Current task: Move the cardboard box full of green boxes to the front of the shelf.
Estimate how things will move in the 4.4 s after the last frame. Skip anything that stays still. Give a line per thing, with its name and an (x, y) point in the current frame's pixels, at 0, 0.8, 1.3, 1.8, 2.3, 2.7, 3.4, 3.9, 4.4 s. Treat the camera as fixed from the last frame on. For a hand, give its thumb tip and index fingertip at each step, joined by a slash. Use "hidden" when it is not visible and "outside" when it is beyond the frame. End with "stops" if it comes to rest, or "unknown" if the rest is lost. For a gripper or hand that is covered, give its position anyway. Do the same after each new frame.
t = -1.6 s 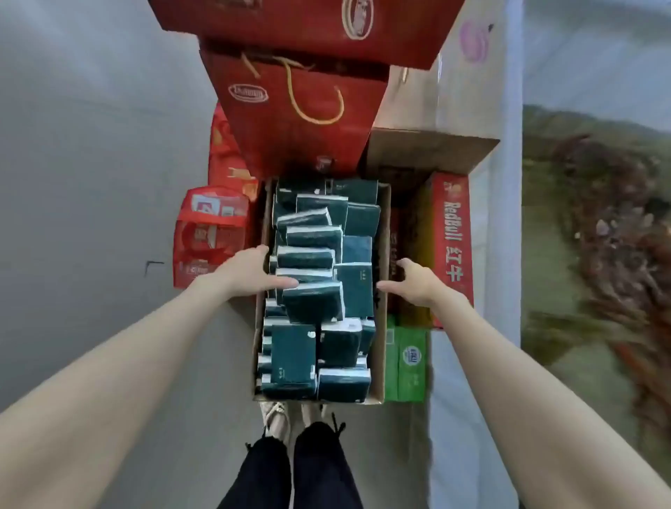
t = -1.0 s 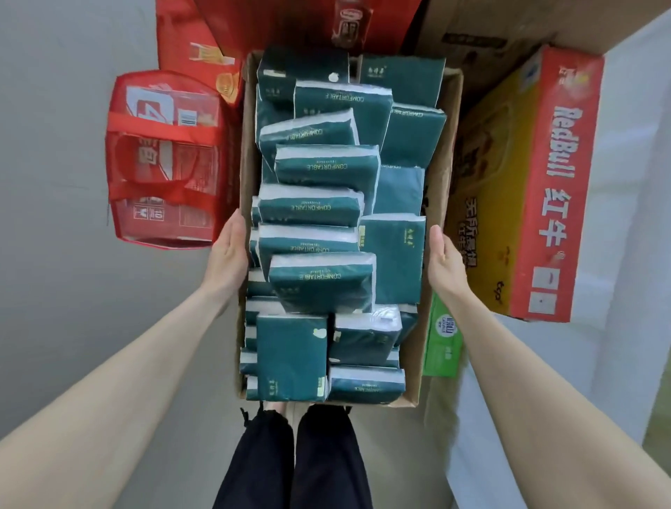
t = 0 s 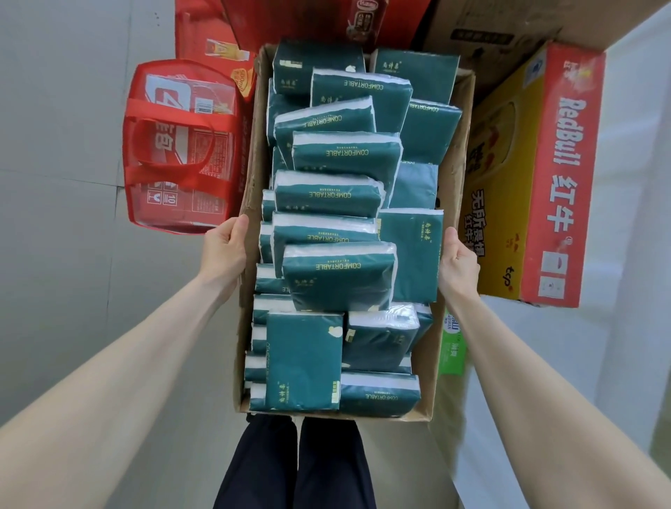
cardboard box of green packs: (349, 237) (188, 427) outside hidden outside outside outside outside outside
left hand: (245, 213)/(248, 244) outside unknown
right hand: (451, 228)/(435, 257) (450, 324)/(436, 413) unknown

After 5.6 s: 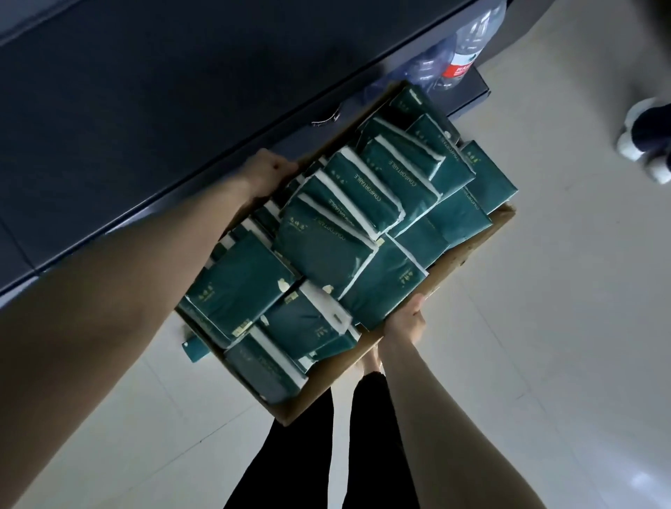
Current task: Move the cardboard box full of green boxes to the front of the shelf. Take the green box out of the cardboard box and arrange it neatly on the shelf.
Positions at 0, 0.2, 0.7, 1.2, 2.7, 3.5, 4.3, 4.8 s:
cardboard box of green packs: (341, 252) (340, 248) (322, 243) stops
green tissue pack: (323, 246) (323, 246) (323, 246) (323, 246) (275, 230) outside hidden outside
left hand: (297, 165)/(296, 168) (299, 153)/(297, 161) (267, 153)/(271, 156) (222, 173)/(220, 176) (247, 268)/(206, 231) outside unknown
right hand: (418, 294)/(392, 301) (411, 293)/(384, 300) (394, 287)/(370, 296) (403, 283)/(397, 286) (287, 236)/(306, 209) outside unknown

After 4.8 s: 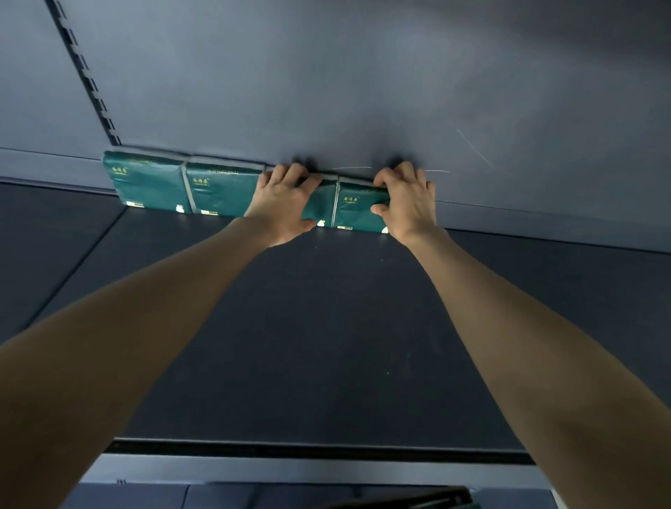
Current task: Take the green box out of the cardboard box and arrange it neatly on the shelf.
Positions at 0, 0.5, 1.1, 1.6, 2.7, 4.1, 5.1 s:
green tissue pack: outside outside outside outside outside (451, 253) (425, 214)
left hand: (315, 219)/(318, 170) (313, 225)/(318, 172) (365, 354)/(363, 262) outside outside (382, 260)/(387, 200) (375, 227)/(384, 178)
right hand: (376, 202)/(378, 180) (375, 224)/(373, 176) (459, 343)/(443, 281) outside outside (462, 251)/(465, 215) (437, 223)/(432, 189)

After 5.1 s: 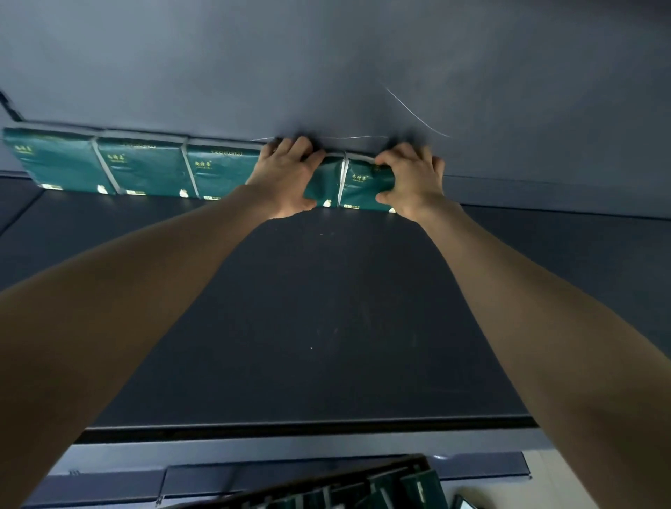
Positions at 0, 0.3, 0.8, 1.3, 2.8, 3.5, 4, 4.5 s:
green tissue pack: outside outside outside outside outside (486, 223) (442, 190) (438, 191)
left hand: (315, 200)/(321, 146) (311, 200)/(321, 145) (312, 295)/(308, 209) outside/(278, 467) outside/(317, 489) (418, 246)/(414, 181) (400, 200)/(407, 154) (398, 202)/(402, 156)
right hand: (381, 193)/(375, 157) (385, 202)/(378, 150) (406, 271)/(395, 213) outside/(354, 483) outside (503, 222)/(502, 182) (455, 183)/(450, 158) (451, 185)/(447, 160)

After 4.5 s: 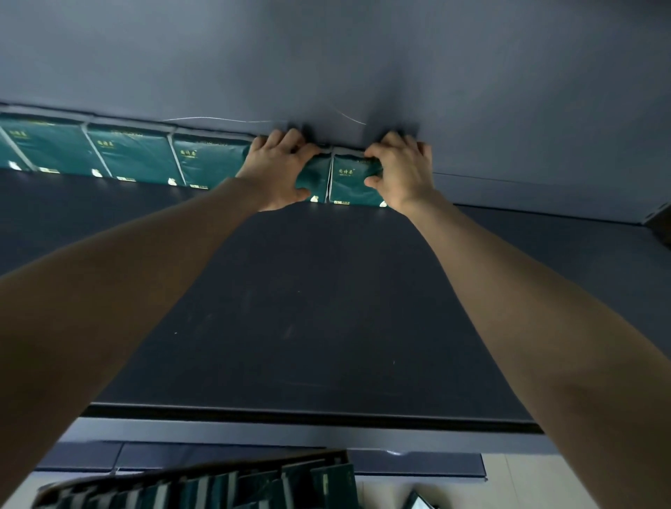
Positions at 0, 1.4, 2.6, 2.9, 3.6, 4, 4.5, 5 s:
green tissue pack: outside outside outside outside (386, 297) (452, 204) (431, 186) (431, 188)
left hand: (309, 190)/(316, 143) outside/(65, 506) outside outside (349, 301)/(353, 244) (373, 206)/(385, 152) (378, 192)/(386, 150) (380, 197)/(386, 152)
right hand: (367, 175)/(367, 148) outside outside outside (402, 292)/(404, 235) (465, 195)/(464, 167) (447, 178)/(449, 151) (437, 205)/(432, 159)

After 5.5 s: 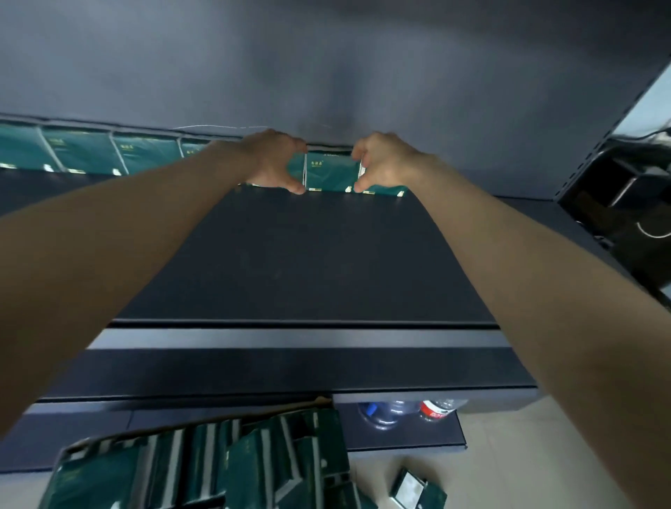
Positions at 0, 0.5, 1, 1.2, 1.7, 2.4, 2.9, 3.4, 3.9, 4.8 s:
green tissue pack: outside outside outside outside outside outside (232, 425) (429, 235) (447, 182) (437, 180)
left hand: (303, 190)/(303, 148) (120, 377)/(150, 302) outside/(107, 459) outside/(107, 483) outside/(117, 495) outside/(116, 495) (192, 431)/(205, 395) (376, 235)/(372, 189) (393, 189)/(401, 150) (397, 189)/(400, 148)
right hand: (354, 190)/(353, 157) (208, 367)/(209, 313) outside/(169, 480) outside outside outside (218, 421)/(226, 387) (432, 237)/(433, 210) (451, 178)/(448, 156) (443, 192)/(438, 153)

